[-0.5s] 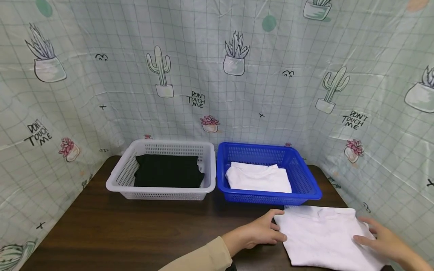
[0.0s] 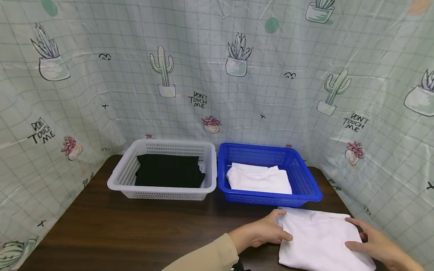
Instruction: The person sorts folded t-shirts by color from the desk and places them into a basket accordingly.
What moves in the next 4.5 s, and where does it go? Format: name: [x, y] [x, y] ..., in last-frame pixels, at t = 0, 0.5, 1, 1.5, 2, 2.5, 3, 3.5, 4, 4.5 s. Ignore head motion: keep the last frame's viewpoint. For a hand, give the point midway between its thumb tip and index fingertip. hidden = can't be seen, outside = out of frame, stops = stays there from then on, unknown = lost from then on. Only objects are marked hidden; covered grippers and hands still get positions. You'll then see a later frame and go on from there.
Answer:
folded white t-shirt: [323, 240] [311, 239] [304, 239] [300, 238] [297, 236] [301, 226] [283, 184] [268, 169] [267, 172] [265, 174]
left hand: [290, 225] [285, 223] [282, 223] [280, 226] [280, 226] [280, 211] [265, 171] [252, 157] [250, 162] [248, 165]

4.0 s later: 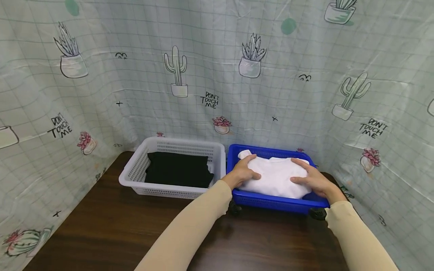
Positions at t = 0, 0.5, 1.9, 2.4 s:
left hand: [260, 165] [257, 167] [254, 174] [253, 175]
right hand: [291, 168] [288, 170] [287, 179] [288, 179]

